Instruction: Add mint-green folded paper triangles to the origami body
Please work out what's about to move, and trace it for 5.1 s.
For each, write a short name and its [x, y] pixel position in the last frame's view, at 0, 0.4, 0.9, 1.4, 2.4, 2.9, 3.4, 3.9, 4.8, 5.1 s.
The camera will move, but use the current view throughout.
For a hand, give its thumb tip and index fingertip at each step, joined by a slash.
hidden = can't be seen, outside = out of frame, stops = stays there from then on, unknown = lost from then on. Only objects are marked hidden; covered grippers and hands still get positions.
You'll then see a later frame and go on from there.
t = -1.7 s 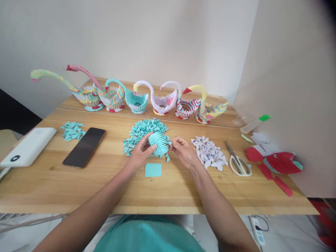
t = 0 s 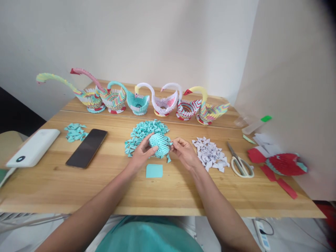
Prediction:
right hand: [173, 142]/[174, 146] [173, 142]/[173, 146] [172, 143]/[172, 147] [171, 143]/[172, 148] [169, 145]/[169, 148] [166, 144]/[165, 146] [167, 145]/[166, 148] [173, 139]/[164, 142] [162, 149]/[162, 151] [163, 149]/[163, 152]

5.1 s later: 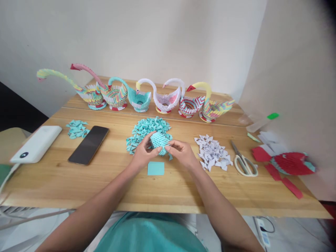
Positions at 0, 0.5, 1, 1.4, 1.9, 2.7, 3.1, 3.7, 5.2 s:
left hand: [162, 146]/[156, 132] [162, 147]/[156, 133] [161, 145]/[155, 132] [161, 145]/[155, 132] [158, 142]/[153, 130] stops
right hand: [165, 147]/[165, 150] [165, 147]/[163, 148] [172, 139]/[168, 141] [172, 141]/[167, 142] [175, 138]/[170, 139] [175, 138]/[169, 139] [174, 139]/[169, 139] [172, 141]/[167, 141] [173, 141]/[168, 140]

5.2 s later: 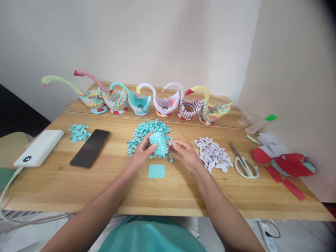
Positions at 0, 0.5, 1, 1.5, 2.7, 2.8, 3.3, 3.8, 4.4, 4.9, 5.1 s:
left hand: [157, 143]/[153, 131] [158, 143]/[154, 131] [155, 140]/[155, 134] [153, 139]/[153, 132] [161, 148]/[155, 132] [161, 148]/[155, 132] [161, 148]/[155, 131] [162, 148]/[152, 132] [161, 147]/[153, 134] [160, 147]/[154, 136] [158, 144]/[154, 135]
right hand: [172, 144]/[168, 143] [173, 143]/[167, 143] [175, 141]/[170, 140] [175, 140]/[170, 140] [171, 144]/[166, 142] [171, 144]/[166, 143] [169, 146]/[164, 147] [166, 146]/[162, 148] [166, 146]/[164, 148] [166, 145]/[164, 149] [176, 139]/[165, 139]

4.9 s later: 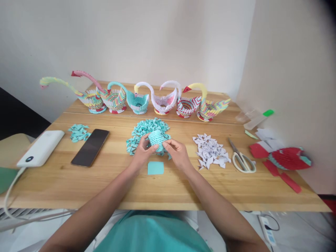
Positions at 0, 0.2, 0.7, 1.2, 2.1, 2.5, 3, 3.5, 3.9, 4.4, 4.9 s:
left hand: [159, 144]/[152, 134] [156, 142]/[153, 133] [155, 141]/[155, 136] [155, 139]/[155, 136] [156, 141]/[161, 142] [161, 146]/[152, 133] [162, 150]/[153, 132] [162, 152]/[155, 133] [154, 139]/[158, 139] [147, 136]/[164, 140] [150, 137]/[165, 142]
right hand: [164, 143]/[162, 147] [173, 137]/[163, 137] [161, 147]/[161, 146] [170, 140]/[162, 142] [162, 147]/[162, 145] [163, 148]/[162, 139] [164, 147]/[162, 145] [166, 146]/[161, 143] [178, 137]/[168, 132] [170, 141]/[165, 135] [160, 149]/[161, 147]

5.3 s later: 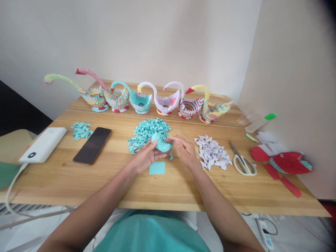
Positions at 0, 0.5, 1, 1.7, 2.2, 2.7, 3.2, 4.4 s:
mint-green origami body: [161, 143] [161, 143] [163, 141] [152, 133] [156, 137] [160, 141] stops
left hand: [158, 141]/[162, 139] [157, 140]/[161, 140] [160, 144]/[161, 138] [148, 134]/[150, 136] [155, 138]/[153, 137] [159, 142]/[158, 137] [161, 144]/[162, 135] [160, 143]/[157, 130]
right hand: [175, 140]/[165, 139] [166, 146]/[163, 139] [164, 147]/[163, 144] [171, 144]/[167, 141] [176, 140]/[172, 139] [173, 140]/[171, 136] [172, 143]/[170, 142] [171, 141]/[167, 138]

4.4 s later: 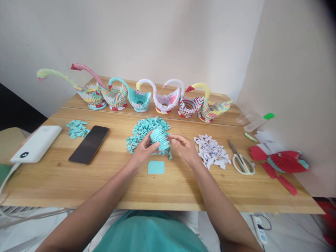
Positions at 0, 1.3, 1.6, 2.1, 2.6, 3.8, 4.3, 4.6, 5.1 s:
left hand: [160, 142]/[156, 129] [158, 141]/[157, 133] [158, 141]/[158, 134] [157, 139]/[156, 136] [158, 139]/[156, 137] [162, 146]/[158, 131] stops
right hand: [171, 140]/[167, 137] [179, 133]/[171, 134] [176, 137]/[173, 135] [176, 139]/[171, 137] [173, 138]/[171, 135] [176, 136]/[174, 134] [175, 136]/[175, 129] [174, 137]/[174, 136] [172, 140]/[169, 136]

